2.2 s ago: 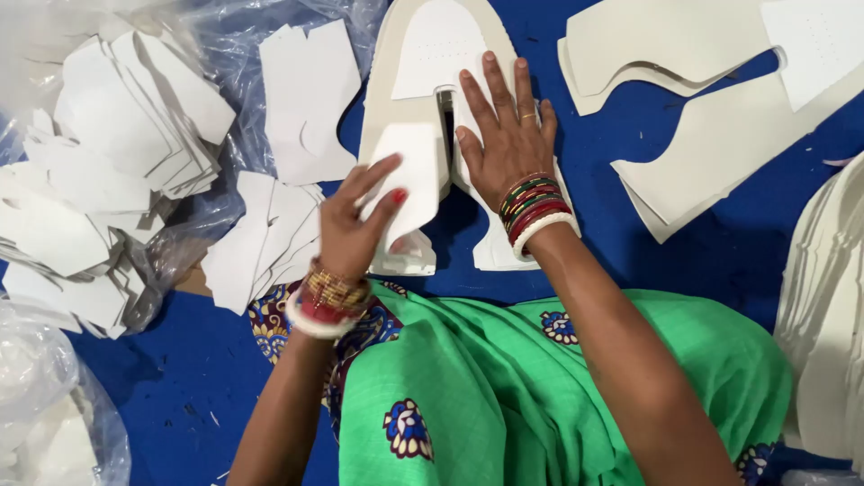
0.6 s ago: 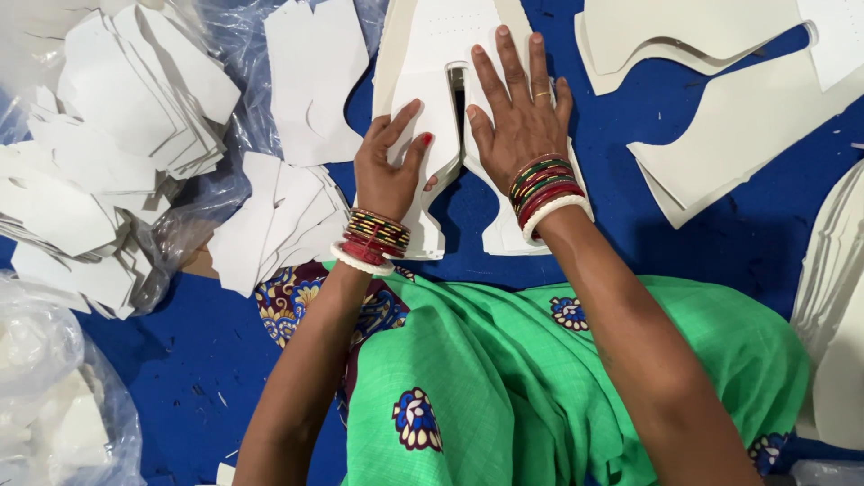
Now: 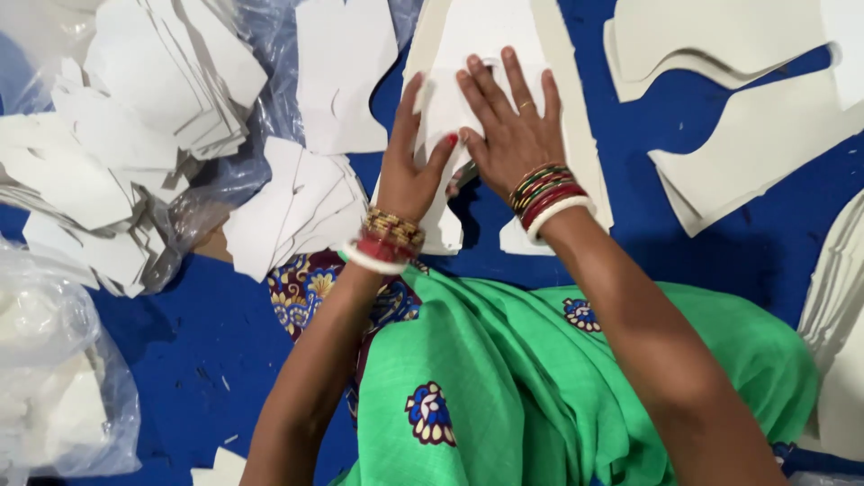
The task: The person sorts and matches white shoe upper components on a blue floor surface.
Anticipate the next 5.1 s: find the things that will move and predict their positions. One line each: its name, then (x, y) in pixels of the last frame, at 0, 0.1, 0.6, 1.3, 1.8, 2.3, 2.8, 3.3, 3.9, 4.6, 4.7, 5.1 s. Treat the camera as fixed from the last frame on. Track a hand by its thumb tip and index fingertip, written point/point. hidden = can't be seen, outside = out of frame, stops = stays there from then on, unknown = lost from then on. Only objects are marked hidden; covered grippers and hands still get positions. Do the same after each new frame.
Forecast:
white side lining piece: (437, 135) (433, 139) (444, 137) (445, 146) (442, 146) (481, 160) (481, 160) (481, 160) (481, 160) hidden hidden hidden
cream shoe upper with white toe patch: (776, 128) (776, 128) (776, 128) (776, 128) (776, 128) (776, 128) outside outside (505, 119) (445, 115) (434, 124) (434, 124)
left hand: (451, 138)/(419, 76) (443, 167)/(403, 101) (423, 220)/(426, 193) (429, 218)/(432, 204) (437, 215)/(433, 198) (503, 215)/(458, 130) (529, 188)/(498, 107) (475, 143)/(440, 69) (399, 193)/(383, 142) (501, 171)/(433, 98) (503, 165)/(433, 94) (486, 187)/(452, 131)
right hand: (463, 130)/(461, 70) (462, 131)/(458, 71) (466, 119)/(465, 63) (465, 116)/(467, 69) (466, 116)/(467, 66) (469, 114)/(468, 55) (825, 119)/outside outside (569, 109)/(603, 39) (442, 24)/outside (450, 43)/outside (431, 48)/outside

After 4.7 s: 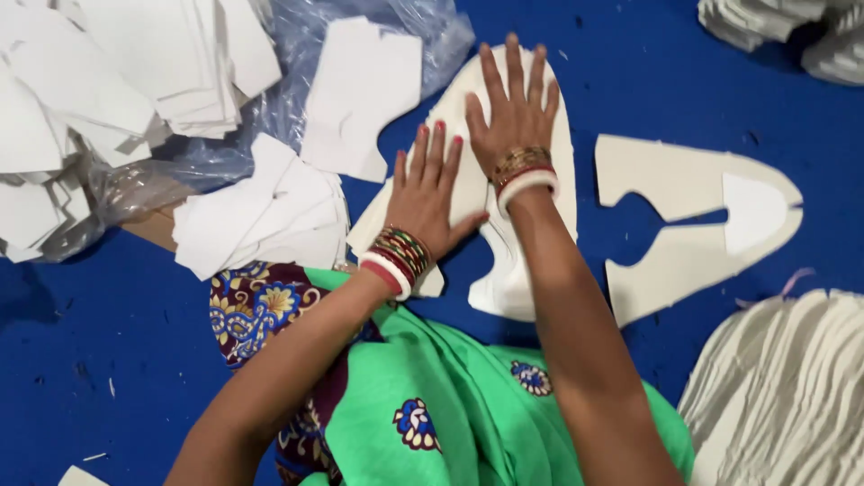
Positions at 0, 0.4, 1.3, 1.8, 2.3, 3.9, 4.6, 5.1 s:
white side lining piece: (343, 97) (343, 97) (328, 59) (613, 182) (546, 208) (520, 212) (519, 215) (542, 231)
left hand: (487, 212)/(454, 135) (459, 227)/(452, 170) (330, 94)/(331, 91) (474, 183)/(492, 157) (498, 162)/(522, 120) unknown
right hand: (471, 102)/(487, 52) (456, 98)/(479, 49) (546, 143)/(526, 135) (610, 214)/(618, 198) (558, 224)/(567, 214) (543, 275)/(575, 215) (525, 280)/(548, 234) (530, 222)/(594, 191)

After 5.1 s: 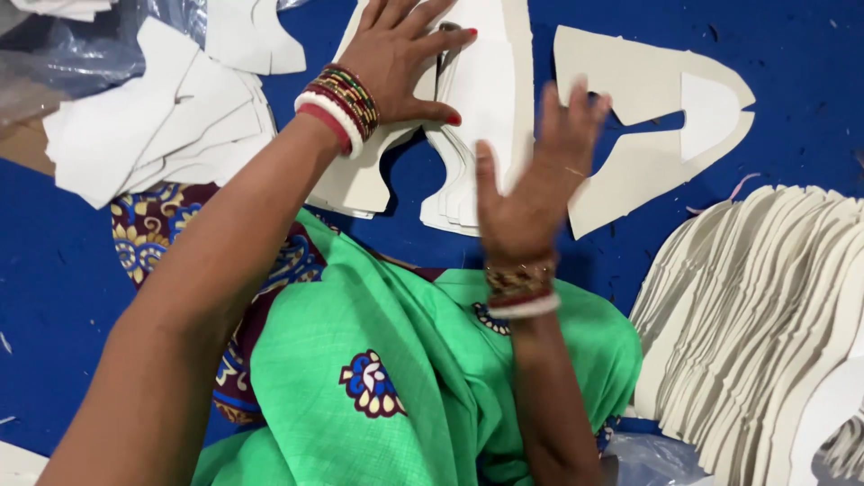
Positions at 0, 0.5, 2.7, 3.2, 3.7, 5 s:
bunch of white lining pieces: outside outside outside outside outside (26, 72)
left hand: (454, 123)/(469, 34) (454, 118)/(478, 38) outside outside outside (133, 88)/(243, 96)
right hand: (480, 137)/(554, 96) (449, 97)/(492, 34) unknown

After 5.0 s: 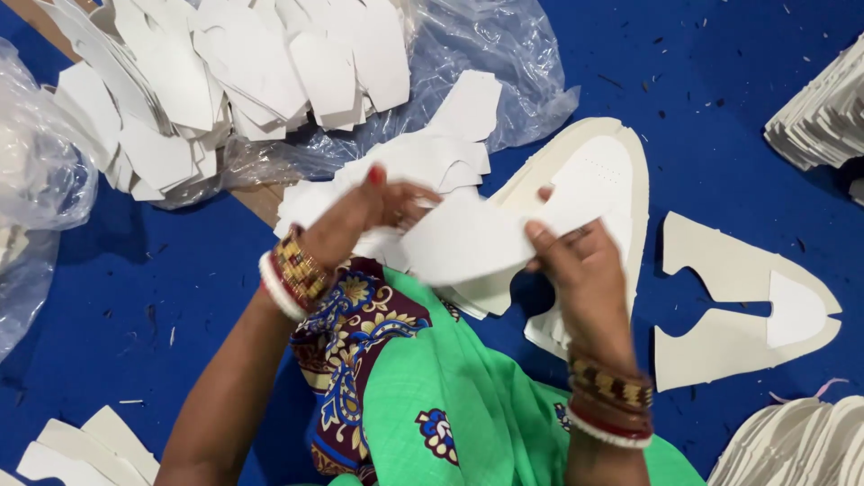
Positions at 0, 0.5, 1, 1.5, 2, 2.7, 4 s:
bunch of white lining pieces: (385, 175) (423, 188) (307, 171) (466, 235) (423, 206) (381, 224) (344, 228)
white side lining piece: (506, 229) (616, 120) (449, 126) (466, 160) stops
left hand: (381, 184)/(434, 201) (400, 221)/(387, 173) (278, 191)/(258, 142) (338, 165)/(448, 166) (403, 233)/(413, 199) (372, 261)/(373, 210) (464, 238)/(461, 158)
right hand: (532, 225)/(540, 197) (605, 116)/(621, 108) (412, 170)/(448, 160) (539, 247)/(533, 200) (458, 306)/(443, 302) (442, 313)/(438, 293) (501, 328)/(500, 310)

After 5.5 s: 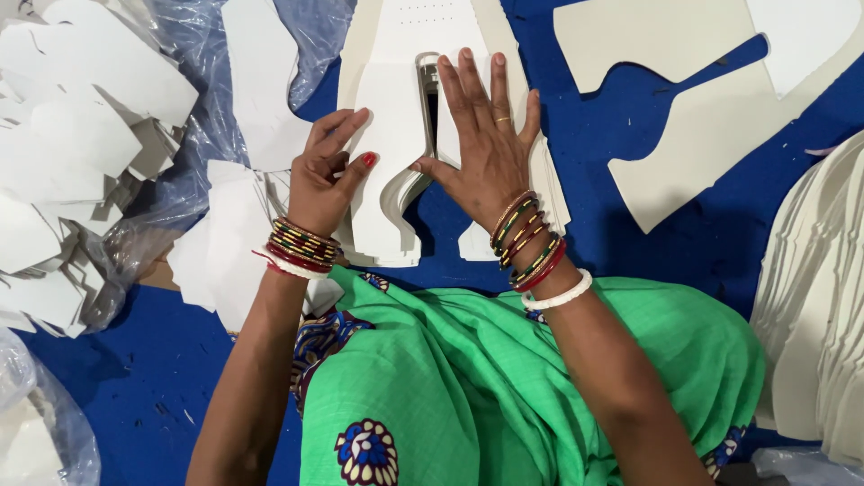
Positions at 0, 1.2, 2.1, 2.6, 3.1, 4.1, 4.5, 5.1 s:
white side lining piece: (387, 149) (374, 148) (367, 140) (390, 119) (390, 119) (390, 119) (390, 119) hidden
cream shoe upper with white toe patch: hidden (722, 103) (722, 103) (722, 103) (722, 103) outside (411, 113) (386, 68)
left hand: (376, 161)/(368, 114) (375, 159)/(359, 105) (350, 208)/(353, 189) (432, 171)/(381, 99) (456, 195)/(406, 113) (324, 83)/(308, 20) (209, 128)/(298, 82) (359, 98)/(348, 66)
right hand: (414, 170)/(445, 64) (392, 118)/(384, 54) unknown

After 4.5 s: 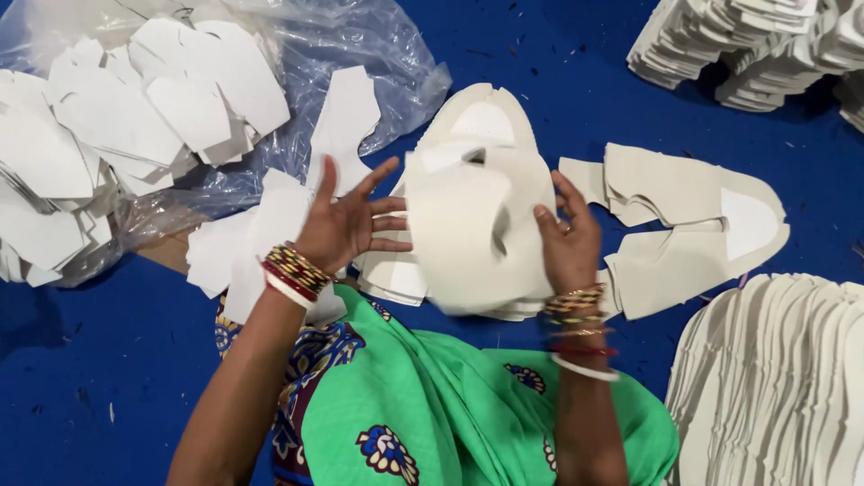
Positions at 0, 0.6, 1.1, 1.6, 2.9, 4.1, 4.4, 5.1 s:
white side lining piece: (343, 128) (343, 128) (343, 128) (343, 128) (343, 128) (370, 177) (418, 235) (563, 270)
cream shoe upper with white toe patch: (483, 209) (478, 177) (488, 182) (484, 179) (455, 176) stops
left hand: (338, 169)/(396, 162) (420, 188)/(420, 164) (456, 183)/(453, 146) (468, 190)/(477, 152) (467, 189)/(467, 142) (343, 175)/(352, 141) (386, 238)/(383, 193) (459, 169)/(476, 155)
right hand: (535, 210)/(554, 173) (524, 222)/(544, 195) (507, 178)/(514, 163) (487, 166)/(497, 138) (495, 122)/(521, 83) (492, 170)/(474, 154) (457, 308)/(465, 296) (567, 266)/(571, 240)

